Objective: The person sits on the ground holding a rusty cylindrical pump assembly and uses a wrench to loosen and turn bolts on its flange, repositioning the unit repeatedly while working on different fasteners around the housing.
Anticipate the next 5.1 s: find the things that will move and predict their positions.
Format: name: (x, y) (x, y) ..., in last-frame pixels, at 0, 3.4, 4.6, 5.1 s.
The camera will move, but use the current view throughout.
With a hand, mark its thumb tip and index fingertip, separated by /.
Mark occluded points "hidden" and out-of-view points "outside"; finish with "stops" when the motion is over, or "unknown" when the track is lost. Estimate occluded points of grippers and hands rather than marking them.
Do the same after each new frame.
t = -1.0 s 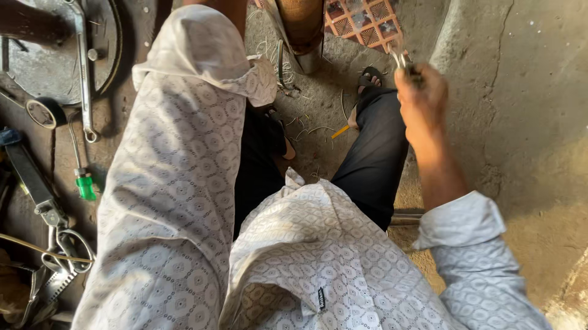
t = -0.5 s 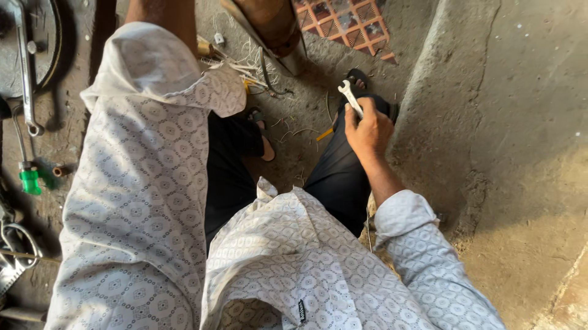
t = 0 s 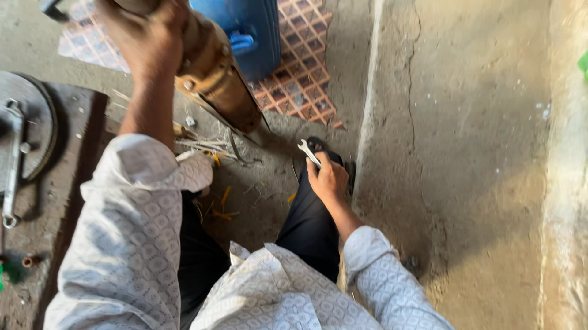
small open-ended wrench: (311, 155) (250, 65) (315, 78) (284, 74)
right hand: (309, 159)/(316, 159) (247, 60)/(249, 70) (317, 81)/(305, 87) (287, 71)/(280, 83)

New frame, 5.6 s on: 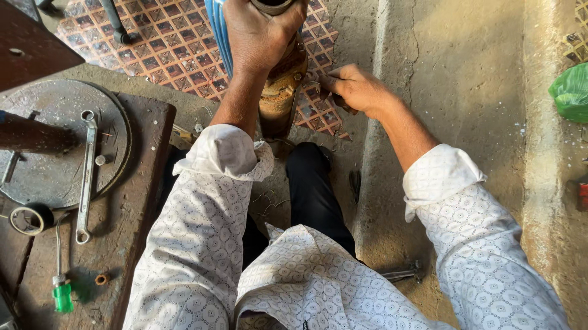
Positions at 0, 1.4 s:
small open-ended wrench: (322, 82) (301, 101)
right hand: (320, 79)/(325, 99) (289, 106)/(293, 101)

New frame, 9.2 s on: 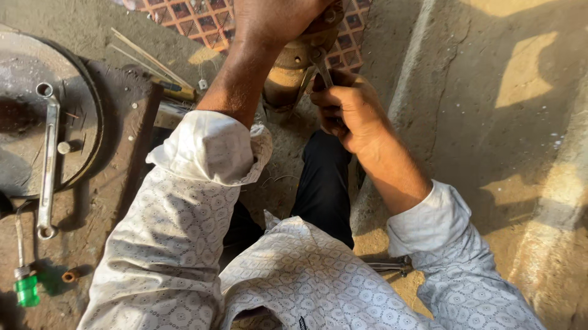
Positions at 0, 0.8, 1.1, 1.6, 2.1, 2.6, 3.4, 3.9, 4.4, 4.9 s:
rusty cylindrical pump assembly: hidden (301, 39) (298, 37) (297, 40) (295, 43) (294, 46) (301, 40) (273, 44) (283, 63) (271, 51)
small open-ended wrench: (324, 73) (336, 78) (339, 66) (328, 73) (315, 85) (350, 160) (343, 180) (338, 177) (337, 177) (338, 165)
right hand: (320, 93)/(319, 86) (333, 74)/(321, 88) (335, 67)/(324, 83) (328, 92)/(323, 85) (309, 86)/(306, 91) (341, 157)/(338, 167) (331, 183)/(334, 190) (327, 180)/(337, 187) (327, 179)/(338, 190) (334, 165)/(328, 174)

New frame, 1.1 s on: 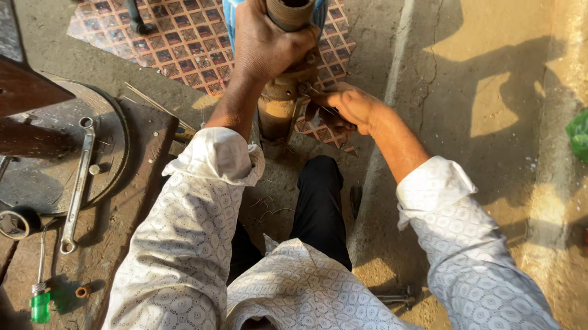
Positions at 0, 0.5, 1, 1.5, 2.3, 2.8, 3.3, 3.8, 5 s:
rusty cylindrical pump assembly: (287, 78) (286, 80) (284, 82) (283, 84) (289, 80) (267, 83) (275, 96) (266, 89) (286, 99)
small open-ended wrench: (322, 101) (312, 105) (303, 117) (338, 180) (335, 203) (330, 201) (330, 201) (328, 187) (338, 95)
right hand: (319, 101)/(310, 114) (314, 120)/(309, 115) (298, 117)/(296, 122) (330, 177)/(328, 187) (324, 207)/(327, 213) (320, 204)/(330, 211) (320, 203)/(331, 214) (324, 186)/(320, 196) (341, 95)/(335, 98)

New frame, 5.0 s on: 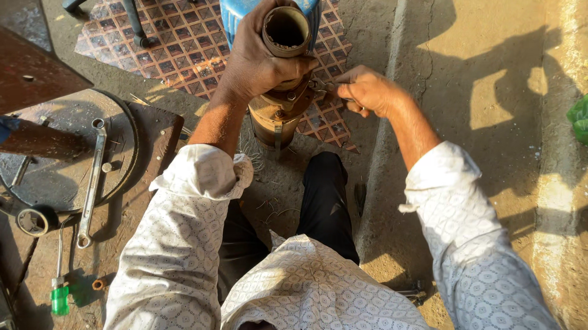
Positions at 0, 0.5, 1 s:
left hand: (314, 65)/(301, 14) (320, 52)/(298, 25) (322, 58)/(303, 34)
right hand: (338, 88)/(332, 93) (331, 92)/(332, 87) (344, 107)/(343, 99)

